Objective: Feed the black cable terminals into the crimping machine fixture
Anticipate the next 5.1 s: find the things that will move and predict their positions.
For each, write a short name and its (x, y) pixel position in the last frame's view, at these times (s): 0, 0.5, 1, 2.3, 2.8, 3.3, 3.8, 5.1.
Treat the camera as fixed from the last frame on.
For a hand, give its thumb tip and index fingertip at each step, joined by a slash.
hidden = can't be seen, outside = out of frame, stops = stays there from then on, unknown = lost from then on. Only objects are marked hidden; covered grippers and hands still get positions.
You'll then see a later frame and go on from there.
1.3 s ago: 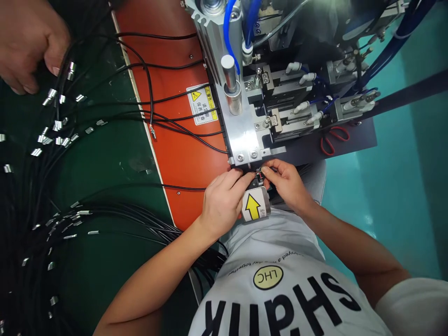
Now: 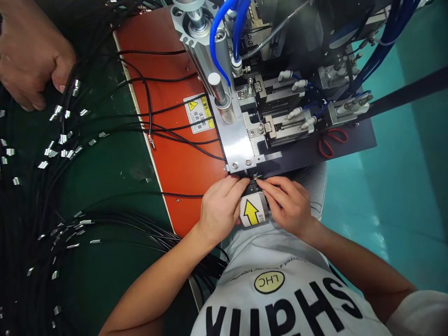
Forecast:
right hand: (268, 192)/(256, 180) (268, 190)/(259, 176) (260, 180)/(260, 179) stops

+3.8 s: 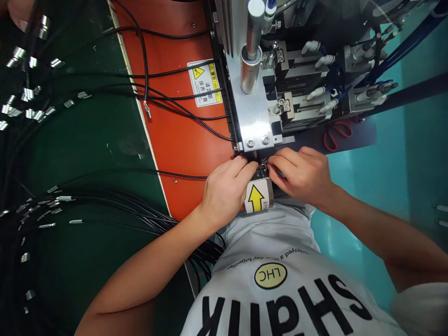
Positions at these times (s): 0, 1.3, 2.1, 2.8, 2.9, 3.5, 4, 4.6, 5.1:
black cable with metal terminal: (170, 175) (175, 173) stops
right hand: (272, 166)/(271, 168) (273, 164)/(272, 164) (277, 163)/(274, 165) (279, 160)/(276, 164) (278, 161)/(275, 164) (280, 163)/(274, 167) (276, 161)/(272, 164) (276, 161)/(273, 164) (271, 158)/(272, 164)

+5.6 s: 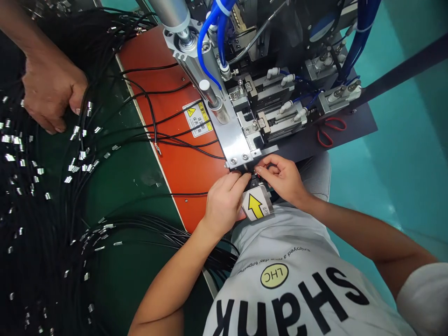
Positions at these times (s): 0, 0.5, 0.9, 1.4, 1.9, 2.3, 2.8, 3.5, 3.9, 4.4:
black cable with metal terminal: (178, 194) (180, 193) (178, 195) (178, 195) (179, 192) (176, 193) (175, 192) (167, 192) (153, 190) (173, 171)
left hand: (244, 187)/(251, 176) (243, 185)/(251, 177) (243, 185)/(250, 178) (242, 186)/(249, 179) (239, 191)/(248, 178) (231, 197)/(234, 184) (222, 206)/(231, 185) (220, 208)/(229, 189) (218, 201)/(218, 181) (114, 181)/(114, 185)
right hand: (256, 169)/(259, 172) (256, 167)/(260, 173) (258, 180)/(259, 182) (259, 172)/(262, 177) (267, 168)/(262, 170) (256, 169)/(261, 176) (257, 169)/(261, 174) (275, 175)/(274, 176) (273, 187)/(272, 186) (296, 184)/(292, 181)

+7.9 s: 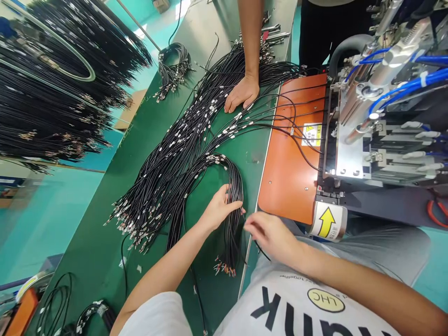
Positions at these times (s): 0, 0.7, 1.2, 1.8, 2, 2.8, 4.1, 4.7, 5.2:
black cable with metal terminal: (246, 222) (241, 204) (235, 194) (260, 174) (273, 172) (280, 176) (298, 162) stops
bundle of black cables: (235, 189) (226, 185) (226, 184) (225, 182) (227, 181) (240, 173) stops
left hand: (245, 202)/(238, 192) (236, 197)/(229, 188) (240, 194)/(235, 190) (237, 185)/(236, 186) (235, 199)/(229, 201) (311, 215)/(326, 204) (350, 203)/(349, 203) (356, 202)/(349, 205) (354, 198)/(356, 198)
right hand: (245, 227)/(245, 228) (244, 213)/(249, 218) (226, 221)/(236, 220) (269, 186)/(270, 194) (293, 178)/(289, 187) (339, 234)/(331, 201) (367, 203)/(360, 203) (360, 204)/(360, 203) (352, 202)/(355, 206)

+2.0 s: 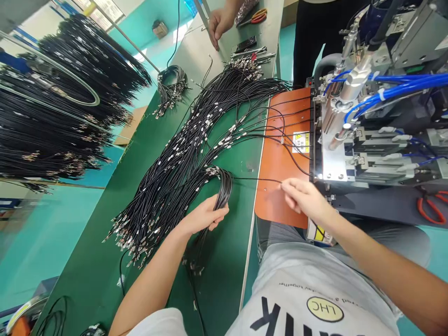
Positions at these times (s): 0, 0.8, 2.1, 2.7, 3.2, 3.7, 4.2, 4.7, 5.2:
black cable with metal terminal: (265, 180) (271, 184) (286, 169) (289, 168) (289, 169) (284, 173) stops
bundle of black cables: (224, 191) (236, 183) stops
left hand: (231, 209)/(226, 211) (301, 219)/(314, 208) (337, 205)/(337, 205) (341, 205)/(337, 208) (339, 201)/(342, 200) (338, 202)/(336, 202) (337, 202)/(332, 202) stops
right hand: (282, 185)/(280, 194) (328, 236)/(319, 205) (352, 205)/(347, 206) (346, 206)/(346, 206) (339, 205)/(342, 208) (334, 207)/(334, 208) (334, 205)/(334, 208) (333, 206)/(332, 207) (342, 205)/(338, 205)

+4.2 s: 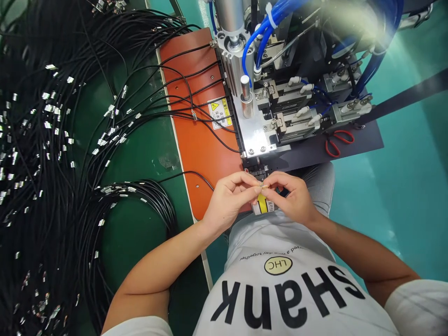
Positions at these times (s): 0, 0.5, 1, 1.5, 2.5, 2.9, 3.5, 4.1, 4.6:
black cable with metal terminal: (195, 173) (195, 175) (196, 174) (196, 175) (198, 176) (199, 170) (203, 157) stops
left hand: (263, 188)/(259, 189) (262, 187)/(258, 188) (265, 188)/(259, 189) (265, 190)/(260, 191) (264, 189)/(260, 191) (264, 193)/(263, 191) (255, 176)/(259, 171) (251, 175)/(259, 169) (254, 175)/(262, 168)
right hand: (263, 189)/(264, 192) (262, 190)/(262, 192) (269, 188)/(266, 189) (265, 190)/(266, 190) (267, 188)/(265, 188) (268, 186)/(269, 190) (269, 165)/(272, 169) stops

